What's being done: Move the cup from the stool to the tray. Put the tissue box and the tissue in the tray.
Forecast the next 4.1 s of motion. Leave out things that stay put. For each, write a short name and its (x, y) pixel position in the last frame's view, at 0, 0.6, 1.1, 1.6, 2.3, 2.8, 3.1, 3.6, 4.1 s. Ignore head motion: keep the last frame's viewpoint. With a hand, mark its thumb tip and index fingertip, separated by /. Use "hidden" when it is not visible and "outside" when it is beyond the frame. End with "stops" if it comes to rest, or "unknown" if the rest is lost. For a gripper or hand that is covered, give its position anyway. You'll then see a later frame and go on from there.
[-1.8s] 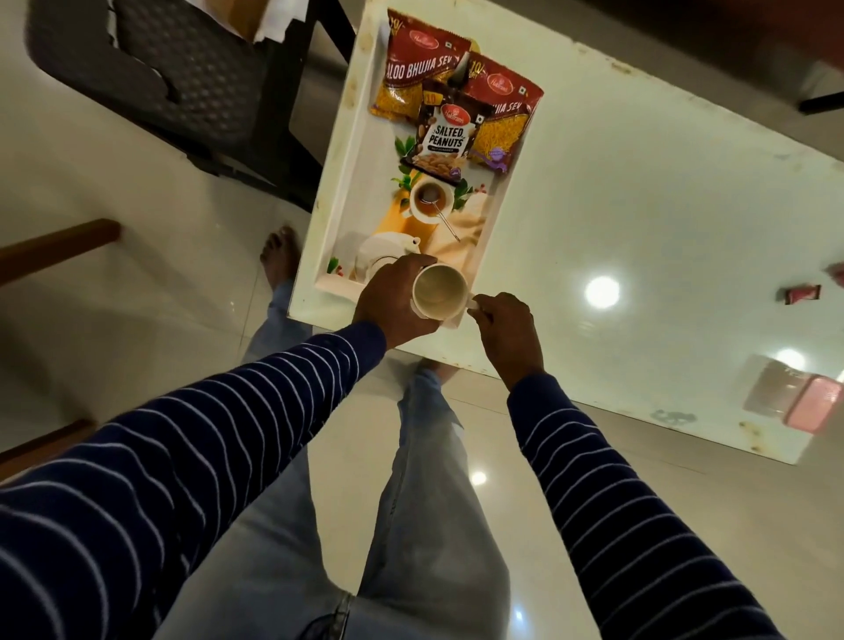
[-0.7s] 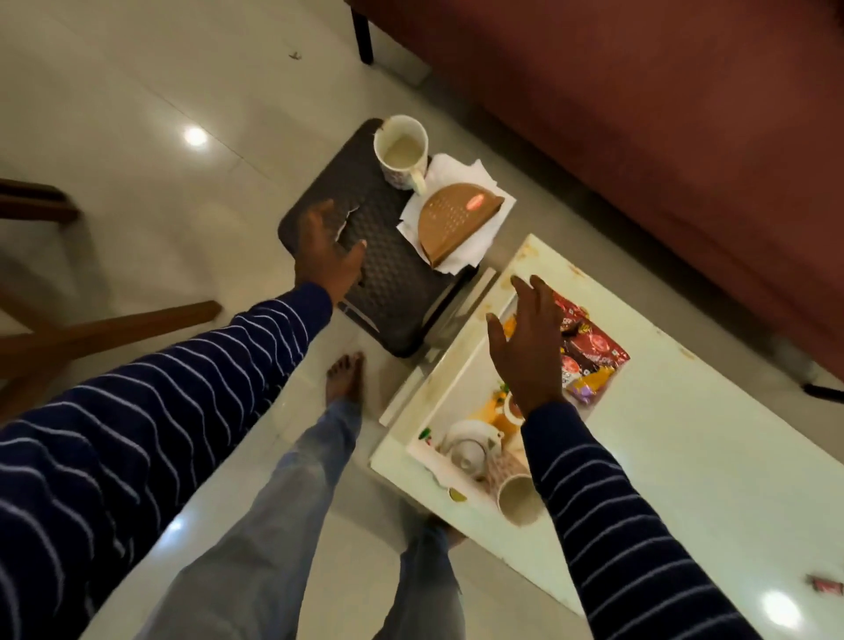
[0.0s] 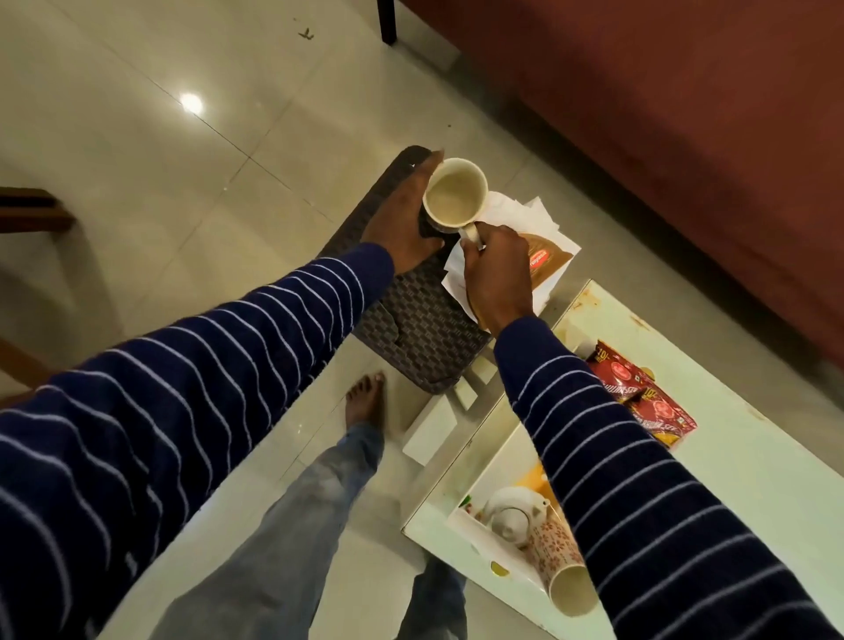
floral mug with chipped rim: (455, 197) (453, 203) (535, 363) (520, 514) (504, 521) (504, 527) stops
brown tissue holder: (543, 259) (543, 259) (543, 259) (543, 259) (543, 259) (543, 259) (543, 259) (543, 259) (510, 274)
left hand: (449, 241)/(433, 157) (467, 251)/(436, 174) (554, 452)/(534, 359) (548, 592)/(530, 507) (525, 575)/(514, 508) (529, 584)/(508, 504) (514, 501)/(488, 459) (500, 280)/(493, 273) (473, 287)/(461, 284)
right hand: (469, 233)/(468, 232) (481, 247)/(480, 247) (584, 451)/(582, 464) (563, 580)/(561, 584) (544, 568)/(540, 548) (532, 568)/(538, 551) (581, 529)/(593, 513) (590, 303)/(587, 289) (543, 260)/(557, 238)

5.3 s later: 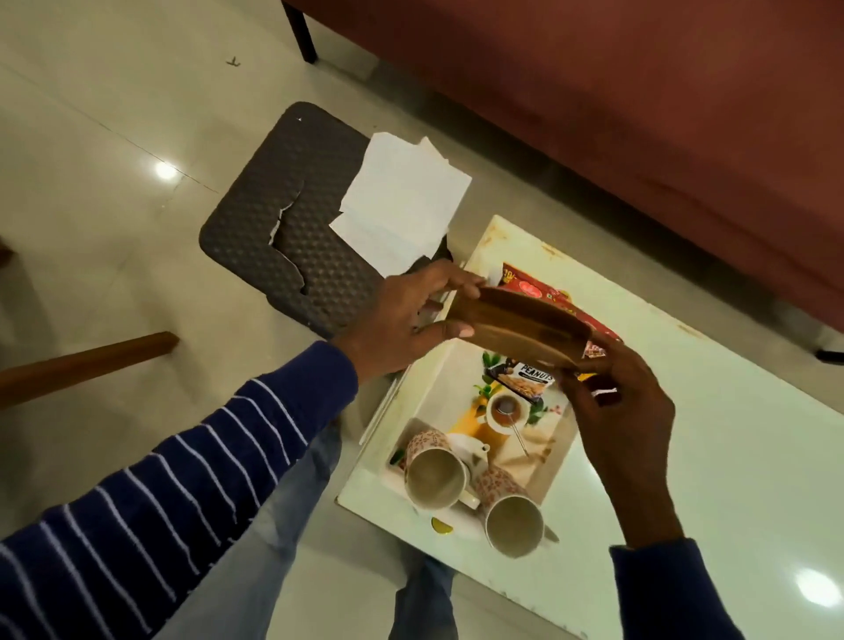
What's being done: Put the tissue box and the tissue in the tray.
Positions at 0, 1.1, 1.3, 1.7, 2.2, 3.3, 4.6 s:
brown tissue holder: (521, 329) (501, 428) stops
stack of white tissues: (401, 202) (401, 202) (401, 202) (401, 202) (401, 202) (400, 200) (387, 222)
left hand: (472, 332)/(476, 298) (471, 438)/(484, 395) (463, 434)/(473, 384) (351, 264)/(341, 254) (350, 235)/(338, 239) (368, 207)/(346, 220) (343, 219)/(342, 212)
right hand: (556, 384)/(571, 374) (535, 469)/(544, 434) (532, 477)/(554, 435) (566, 364)/(601, 326) (451, 194)/(457, 174) (429, 177)/(445, 176) (400, 205)/(412, 199)

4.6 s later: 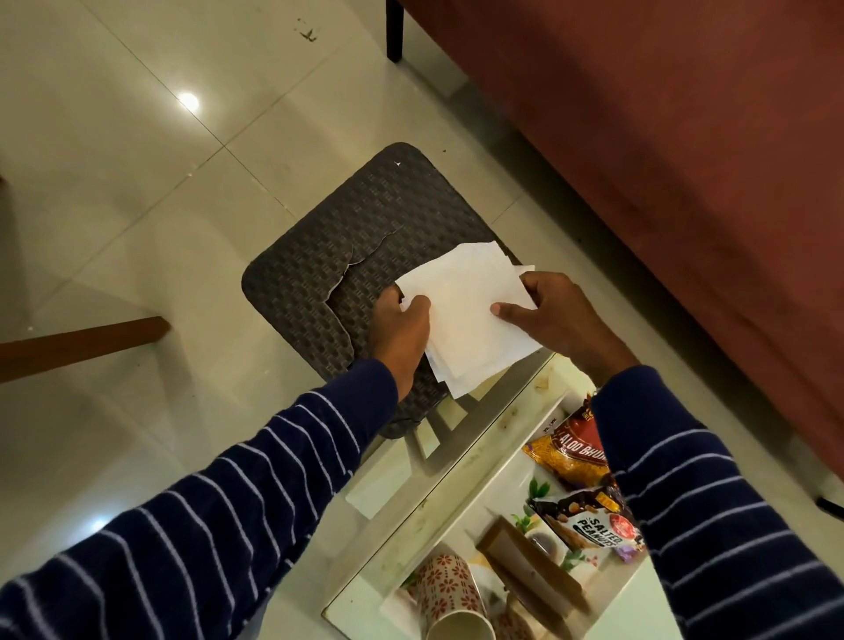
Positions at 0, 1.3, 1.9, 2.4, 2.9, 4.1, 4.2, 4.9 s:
stack of white tissues: (470, 314) (470, 335) (531, 389) (572, 462) (595, 520) outside outside (551, 609)
left hand: (422, 301)/(419, 286) (464, 303)/(461, 289) (533, 421)/(538, 328) (553, 481)/(556, 434) (579, 543)/(582, 479) (610, 619)/(595, 607) outside/(590, 623) (525, 603)/(542, 589)
right hand: (493, 303)/(504, 294) (513, 323)/(544, 280) (609, 388)/(604, 346) (611, 479)/(616, 443) (637, 543)/(635, 505) outside outside (576, 638)/(578, 608)

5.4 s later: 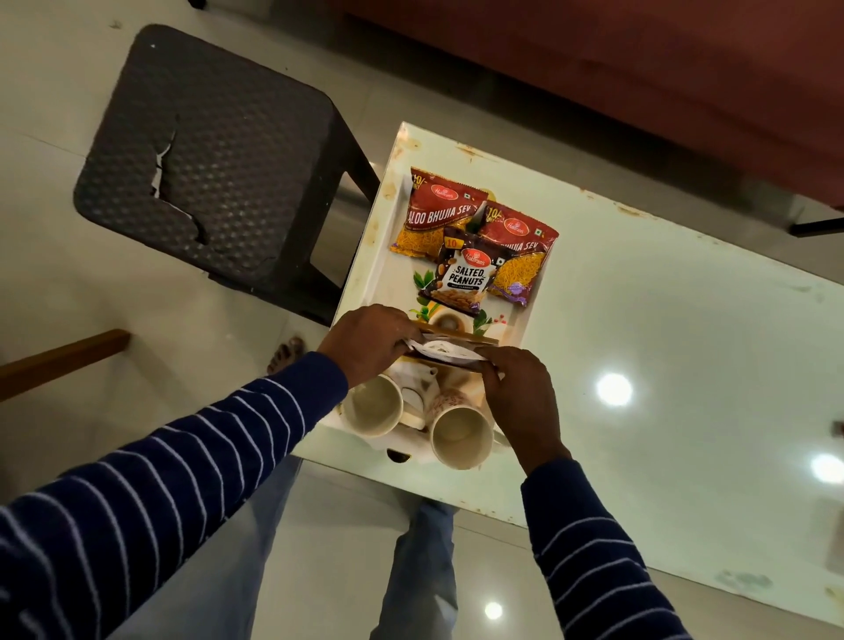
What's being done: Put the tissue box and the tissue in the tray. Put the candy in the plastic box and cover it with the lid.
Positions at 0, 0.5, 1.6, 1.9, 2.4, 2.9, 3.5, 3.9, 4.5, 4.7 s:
stack of white tissues: (447, 351) (723, 431) stops
printed serving tray: (446, 318) (446, 318) (446, 318) (442, 320) (458, 326) (626, 369) (706, 406) (705, 398) (709, 401) (711, 403)
left hand: (411, 343)/(422, 327) (350, 372)/(353, 362) (386, 451)/(400, 453) (387, 451)/(400, 455) (414, 464)/(423, 465) (582, 522)/(583, 521) (667, 543)/(668, 543) (668, 535)/(673, 536) (675, 535)/(687, 537) (668, 544)/(679, 549)
right hand: (484, 363)/(479, 346) (562, 372)/(558, 347) (514, 206)/(504, 191) (505, 200)/(486, 191) (524, 195)/(499, 210) (700, 236)/(668, 244) (780, 280)/(756, 286) (774, 275)/(748, 271) (776, 285)/(754, 273) (809, 292)/(791, 273)

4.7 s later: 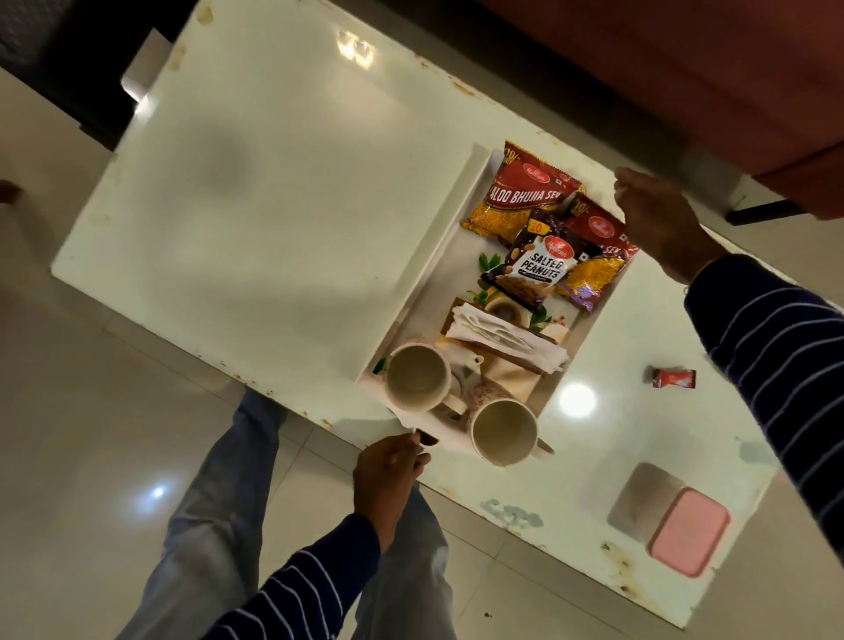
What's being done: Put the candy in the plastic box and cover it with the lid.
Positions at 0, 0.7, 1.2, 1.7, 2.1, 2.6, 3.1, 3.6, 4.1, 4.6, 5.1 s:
clear plastic box: (675, 523) (675, 523) (675, 523) (686, 546) (671, 548) (633, 476) (620, 454) (623, 442) (628, 433) (637, 423) (635, 417)
pink lid: (688, 532) (688, 532) (688, 532) (730, 574) (814, 639) (776, 574) outside stops
red wrapped candy: (674, 377) (674, 377) (674, 377) (674, 377) (674, 377) (674, 377) (674, 377) (668, 410) (672, 439) (674, 426) (674, 426)
left hand: (416, 443)/(427, 450) (557, 549)/(555, 529) (606, 581)/(610, 499) (667, 618)/(680, 495) (684, 612)/(684, 498) (644, 547)/(641, 432) (626, 507)/(629, 410) (629, 494)/(630, 400) (644, 487)/(642, 392) (643, 478)/(647, 384) (632, 472)/(648, 373)
right hand: (618, 192)/(614, 178) (810, 429)/(828, 401) (661, 537)/(733, 509) (670, 572)/(731, 525) (717, 587)/(745, 523) (715, 543)/(709, 520) (708, 459)/(722, 422) (694, 419)/(676, 404) (674, 450)/(677, 435) (759, 418)/(768, 398) (743, 398)/(755, 378)

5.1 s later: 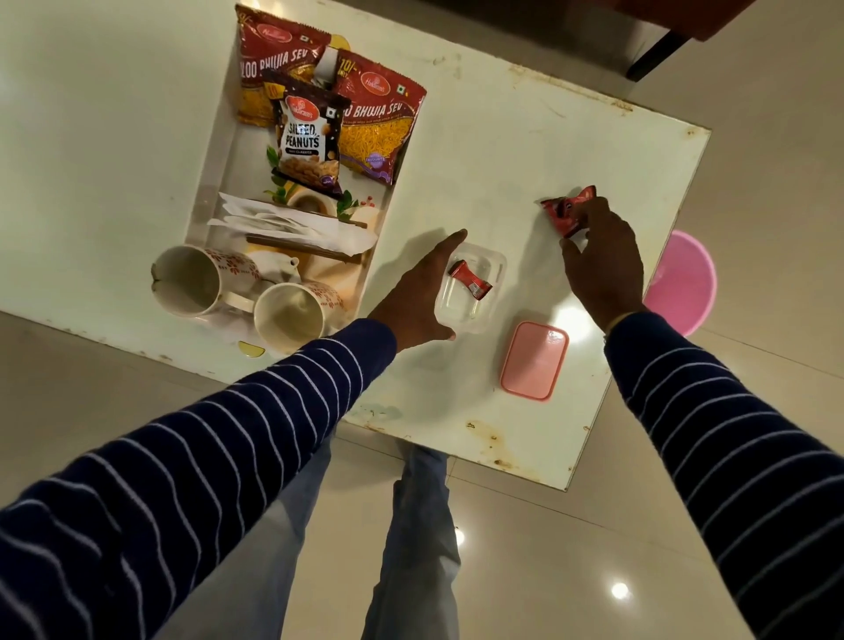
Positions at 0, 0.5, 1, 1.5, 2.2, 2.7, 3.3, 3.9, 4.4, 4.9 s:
pink lid: (534, 360) (534, 360) (534, 360) (534, 360) (525, 349) (505, 296) (468, 294) (465, 308) (455, 304) (485, 310)
red wrapped candy: (562, 218) (524, 245) (459, 306) (459, 306) (459, 306) (459, 306) hidden hidden hidden hidden
red wrapped candy: (582, 197) (582, 197) (582, 197) (548, 252) (461, 288) (461, 288) hidden hidden hidden hidden
left hand: (467, 342)/(459, 234) (472, 340)/(462, 236) (468, 336)/(463, 240) (464, 328)/(461, 240) (462, 327)/(453, 233) (473, 329)/(459, 235) (482, 339)/(469, 225) (486, 348)/(486, 229) (487, 347)/(479, 229) (473, 349)/(496, 243)
right hand: (570, 240)/(579, 215) (529, 261)/(537, 250) (563, 246)/(561, 217) (546, 252)/(544, 236) (492, 353)/(544, 329) (532, 296)/(537, 264) (507, 281)/(528, 243) (498, 269)/(526, 243) (454, 284)/(512, 234) (481, 313)/(508, 270)

